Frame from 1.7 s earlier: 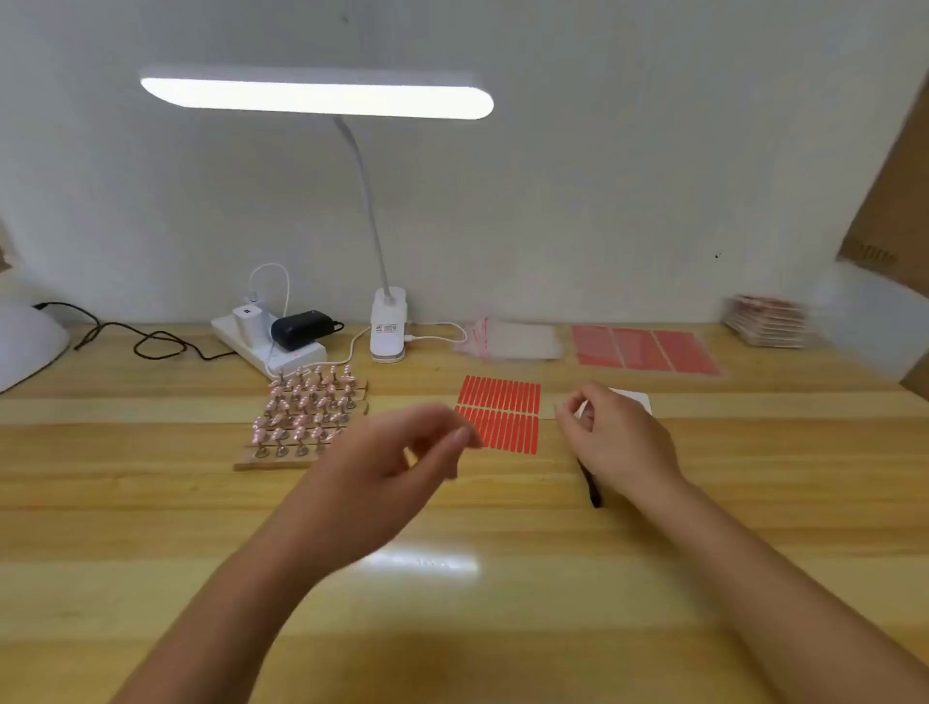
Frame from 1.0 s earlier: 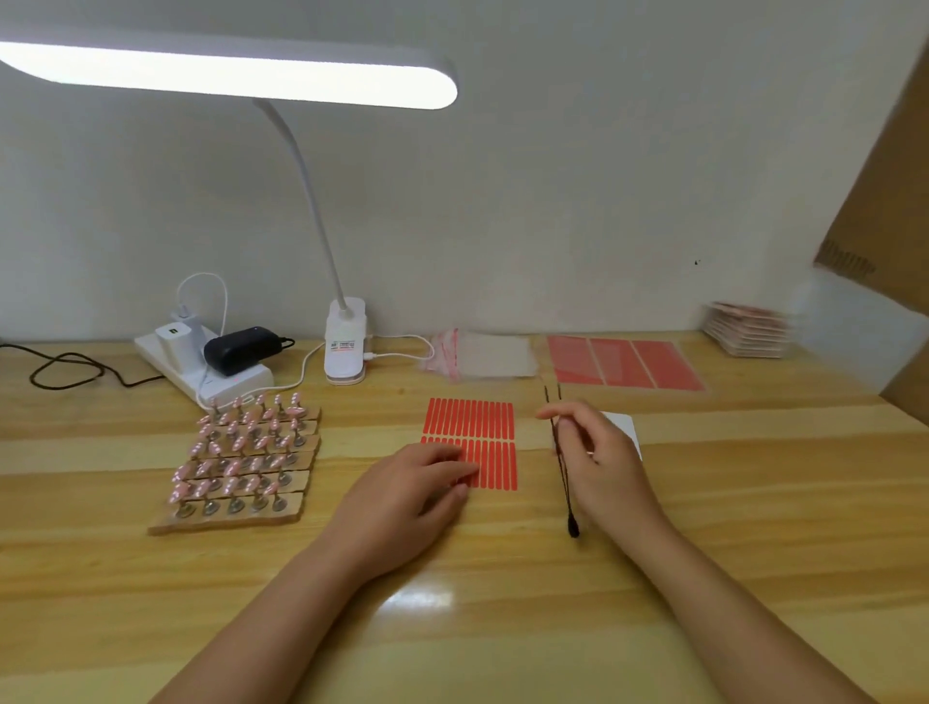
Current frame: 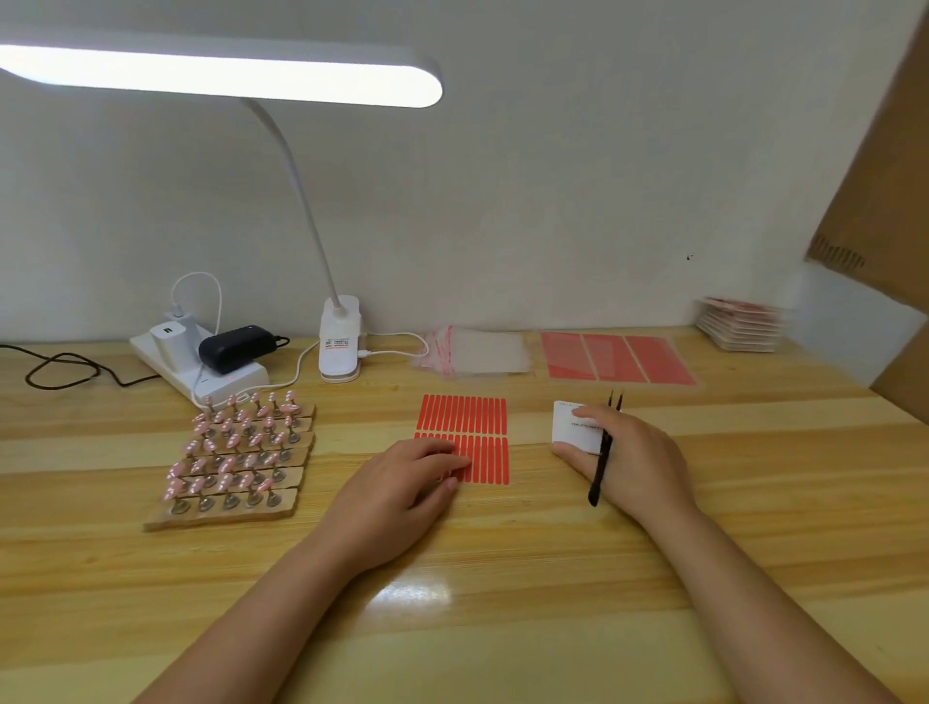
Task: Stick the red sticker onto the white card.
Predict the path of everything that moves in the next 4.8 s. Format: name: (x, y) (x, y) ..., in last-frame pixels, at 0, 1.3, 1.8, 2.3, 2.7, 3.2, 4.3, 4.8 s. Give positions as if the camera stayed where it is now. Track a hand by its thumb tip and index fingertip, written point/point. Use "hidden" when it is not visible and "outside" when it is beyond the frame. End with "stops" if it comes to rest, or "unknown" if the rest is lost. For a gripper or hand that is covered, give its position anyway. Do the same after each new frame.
black tweezers: (604, 450) (562, 470) (451, 583) (460, 599) (522, 492) (455, 482) (469, 468) (445, 494)
white printed card: (586, 428) (532, 416) (445, 518) (444, 528) stops
left hand: (458, 472)/(479, 444) (452, 455)/(468, 422) (391, 442)/(415, 425) (391, 456)/(418, 442) (382, 472)/(402, 453) (394, 475)/(415, 454) stops
right hand: (549, 442)/(567, 407) (509, 433)/(512, 406) (408, 540)/(462, 538) (441, 492)/(434, 498) (492, 424)/(495, 444) (428, 464)/(446, 456) (449, 437)/(458, 445) (425, 479)/(431, 482)

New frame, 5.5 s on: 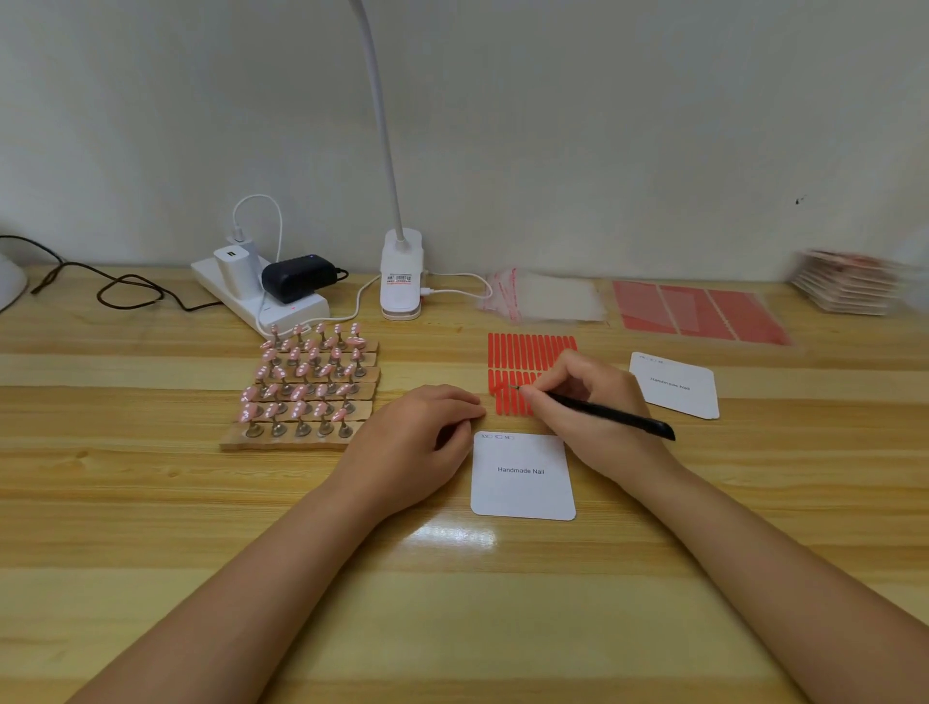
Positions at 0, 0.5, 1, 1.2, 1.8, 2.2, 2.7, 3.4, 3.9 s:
black tweezers: (595, 411) (673, 365) (610, 431) (592, 447) (560, 468) (587, 465) (627, 406) (627, 409) (650, 400)
red sticker strip: (501, 388) (570, 320) (511, 368) (509, 372) (509, 358) (483, 351) (531, 382) (534, 389) (557, 391)
left hand: (466, 416)/(488, 404) (475, 414)/(492, 397) (498, 371)/(507, 366) (500, 371)/(503, 363) (484, 370)/(491, 375) (459, 363)/(466, 367) (502, 383)/(509, 391) (506, 388)/(510, 397) (486, 385)/(482, 406)
right hand: (519, 389)/(532, 401) (607, 322)/(621, 335) (541, 380)/(548, 390) (526, 386)/(532, 402) (504, 408)/(515, 416) (516, 396)/(510, 387) (556, 364)/(584, 364) (556, 370)/(585, 366) (584, 365)/(608, 355)

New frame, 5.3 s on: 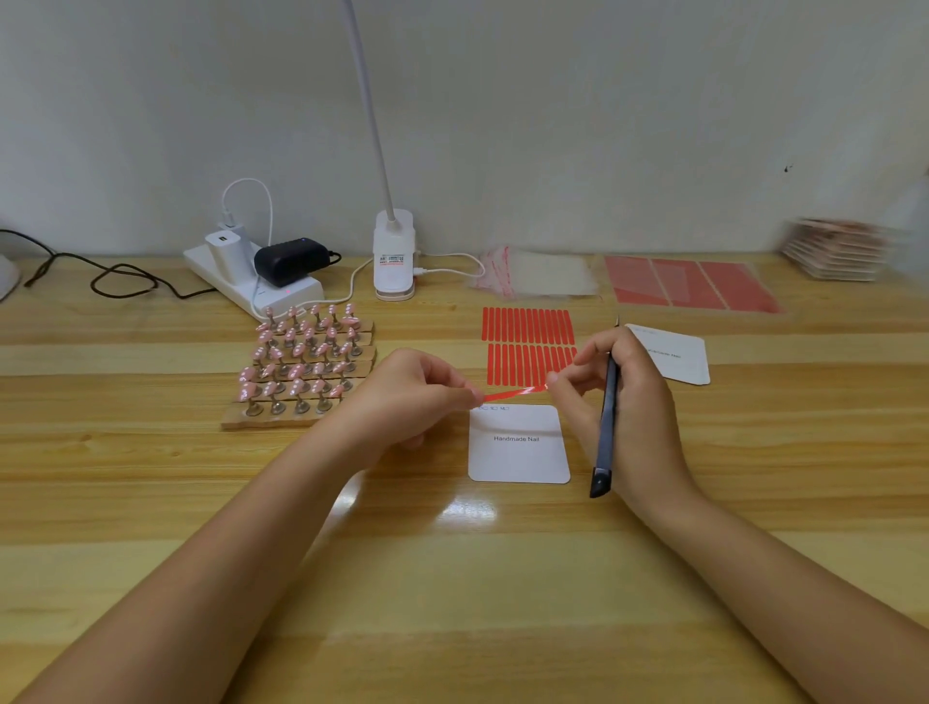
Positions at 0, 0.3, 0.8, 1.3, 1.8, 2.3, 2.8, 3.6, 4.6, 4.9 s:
black tweezers: (608, 409) (593, 421) (588, 422) (589, 421) (587, 422) (590, 422) (580, 435) (564, 435) (595, 421) (592, 424)
white printed card: (518, 443) (518, 443) (518, 443) (518, 443) (518, 443) (518, 443) (518, 443) (518, 443) (509, 430) (493, 433)
red sticker strip: (512, 393) (513, 415) (513, 417) (515, 418) (512, 418) (517, 420) (518, 423) (518, 424) (504, 403) (489, 406)
left hand: (483, 392)/(477, 408) (487, 408)/(478, 420) (483, 417)/(468, 411) (481, 412)/(469, 413) (476, 407)/(479, 395) (486, 430)/(496, 417) (491, 424)/(488, 427) (492, 420)/(485, 423) (519, 404)/(472, 335) (512, 398)/(499, 377)
right hand: (548, 378)/(571, 367) (543, 398)/(557, 387) (543, 402)/(552, 391) (544, 403)/(553, 392) (543, 402)/(552, 393) (547, 404)/(557, 395) (549, 414)/(552, 411) (549, 423)/(554, 423) (522, 392)/(561, 379) (519, 395)/(555, 395)

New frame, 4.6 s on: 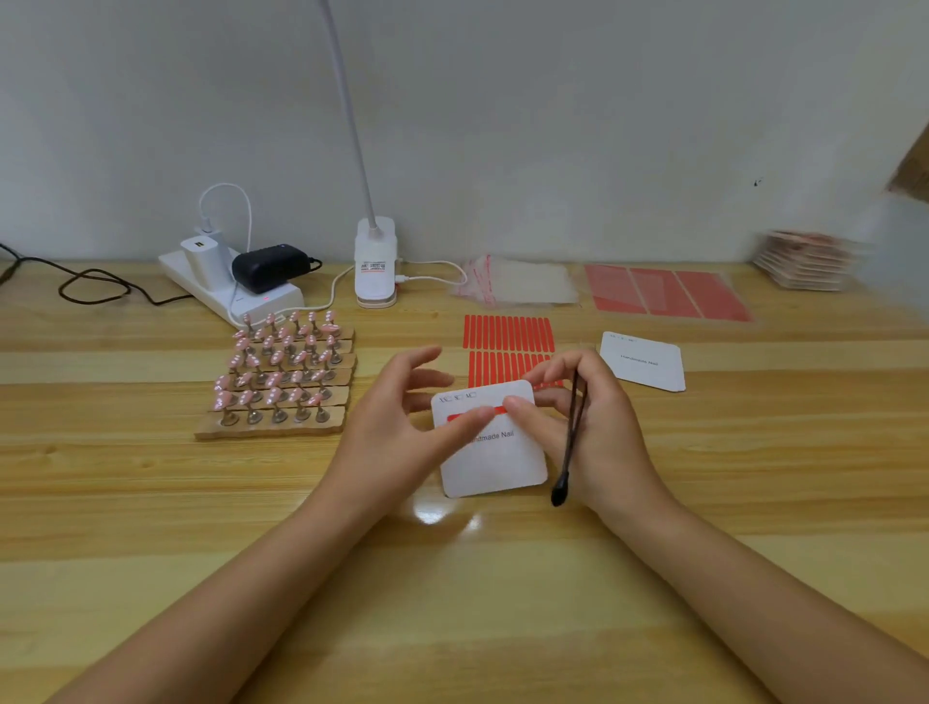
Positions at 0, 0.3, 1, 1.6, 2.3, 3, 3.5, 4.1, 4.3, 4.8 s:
black tweezers: (573, 430) (570, 433) (587, 425) (603, 421) (601, 436) (562, 459) (587, 441) (556, 465) (558, 464) (580, 447)
white printed card: (489, 438) (473, 442) (483, 442) (492, 426) stops
red sticker strip: (483, 412) (468, 415) (480, 413) (492, 398) (488, 390) (490, 398) stops
left hand: (499, 413)/(452, 344) (492, 406)/(479, 386) (454, 419)/(483, 375) (460, 415)/(486, 387) (458, 409)/(481, 383) (462, 413)/(493, 390) stops
right hand: (502, 400)/(540, 388) (499, 404)/(534, 404) (516, 402)/(542, 403) (545, 372)/(544, 364) (503, 391)/(517, 391) (480, 422)/(486, 422) (506, 390)/(520, 403) (474, 424)/(489, 425) (477, 420)/(492, 426) (503, 393)/(513, 404)

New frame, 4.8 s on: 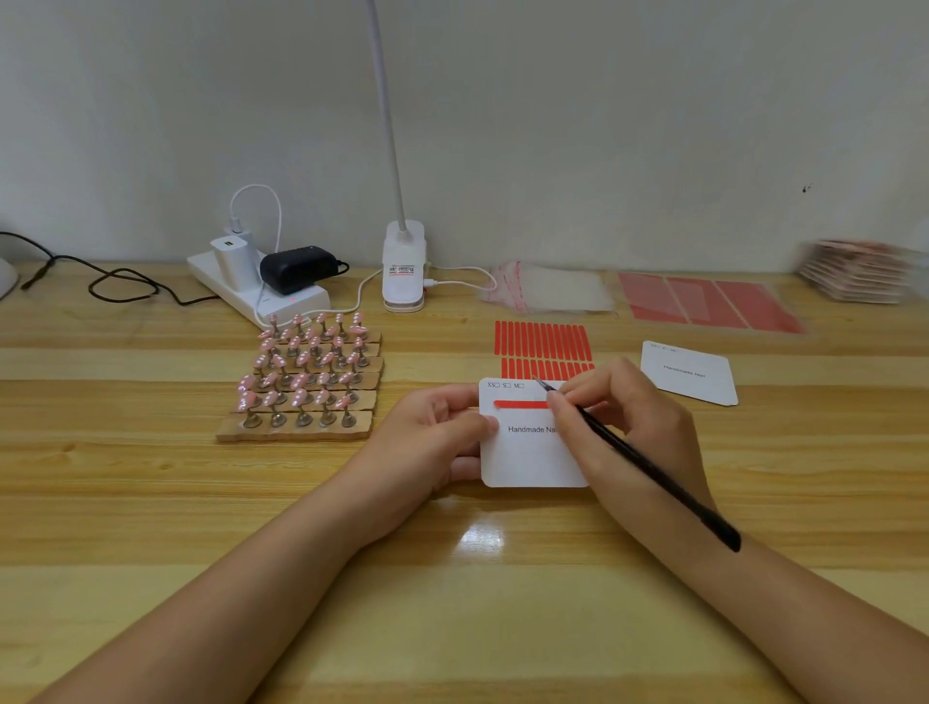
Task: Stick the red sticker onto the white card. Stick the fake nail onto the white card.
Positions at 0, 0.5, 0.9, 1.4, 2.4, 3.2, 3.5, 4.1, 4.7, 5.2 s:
black tweezers: (636, 460) (608, 482) (604, 482) (615, 481) (723, 418) (740, 293) (737, 296) (736, 278) (725, 258) (507, 366)
red sticker strip: (531, 405) (529, 405) (530, 406) (529, 404) (624, 358) (676, 317) (672, 321) (687, 329) (661, 333) (661, 333)
left hand: (499, 425)/(534, 399) (501, 425)/(539, 400) (501, 426)/(539, 399) (500, 425)/(540, 400) (494, 419)/(522, 388) (497, 419)/(490, 356) (498, 421)/(489, 356) (507, 417)/(497, 340) (496, 409)/(490, 333) (326, 323)/(322, 323)
right hand: (546, 399)/(559, 411) (522, 424)/(534, 433) (520, 425)/(532, 433) (531, 419)/(541, 421) (640, 350)/(659, 357) (685, 301)/(690, 290) (687, 306)/(685, 300) (698, 283)/(673, 305) (710, 194)/(640, 245) (418, 340)/(453, 359)

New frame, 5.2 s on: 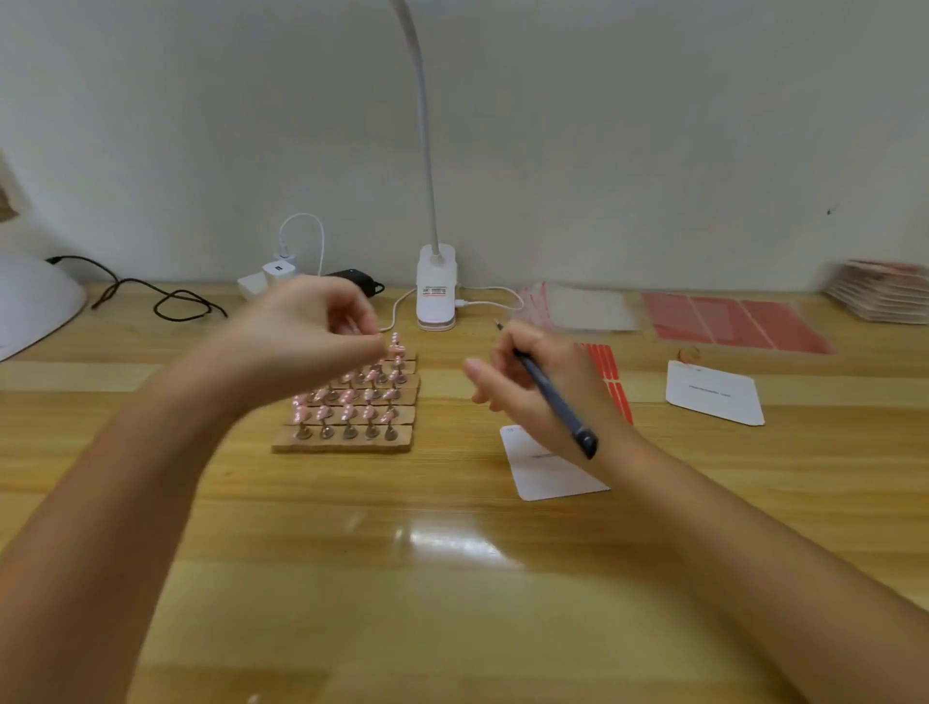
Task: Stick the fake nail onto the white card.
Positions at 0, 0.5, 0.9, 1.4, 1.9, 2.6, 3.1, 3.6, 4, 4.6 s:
black tweezers: (544, 388) (442, 445) (453, 448) (664, 396) (659, 407) (696, 395) (680, 393) (620, 421) (631, 406) (665, 403)
white printed card: (553, 460) (553, 460) (553, 460) (553, 460) (553, 460) (586, 460) stops
wooden strip with five nail stands: (343, 441) (344, 440) (360, 469) (554, 392) (565, 401) stops
pink fake nail: (300, 415) (301, 415) (309, 457) (513, 363) (528, 376) (530, 375) (527, 376) (528, 377) (535, 372) (557, 363)
left hand: (379, 346)/(377, 347) (275, 463)/(279, 436) (301, 502)/(300, 471) (508, 393)/(504, 378) (523, 391)/(513, 359) (588, 488)/(602, 478) (547, 393)/(534, 375) (530, 382)/(534, 378) (536, 382)/(535, 376) (520, 383)/(527, 337)
right hand: (461, 362)/(495, 380) (384, 453)/(413, 426) (396, 466)/(425, 438) (588, 402)/(624, 384) (596, 405)/(628, 393) (643, 346)/(634, 351) (619, 342)/(611, 335) (549, 405)/(563, 393) (562, 386)/(572, 390) (592, 376)/(606, 384)

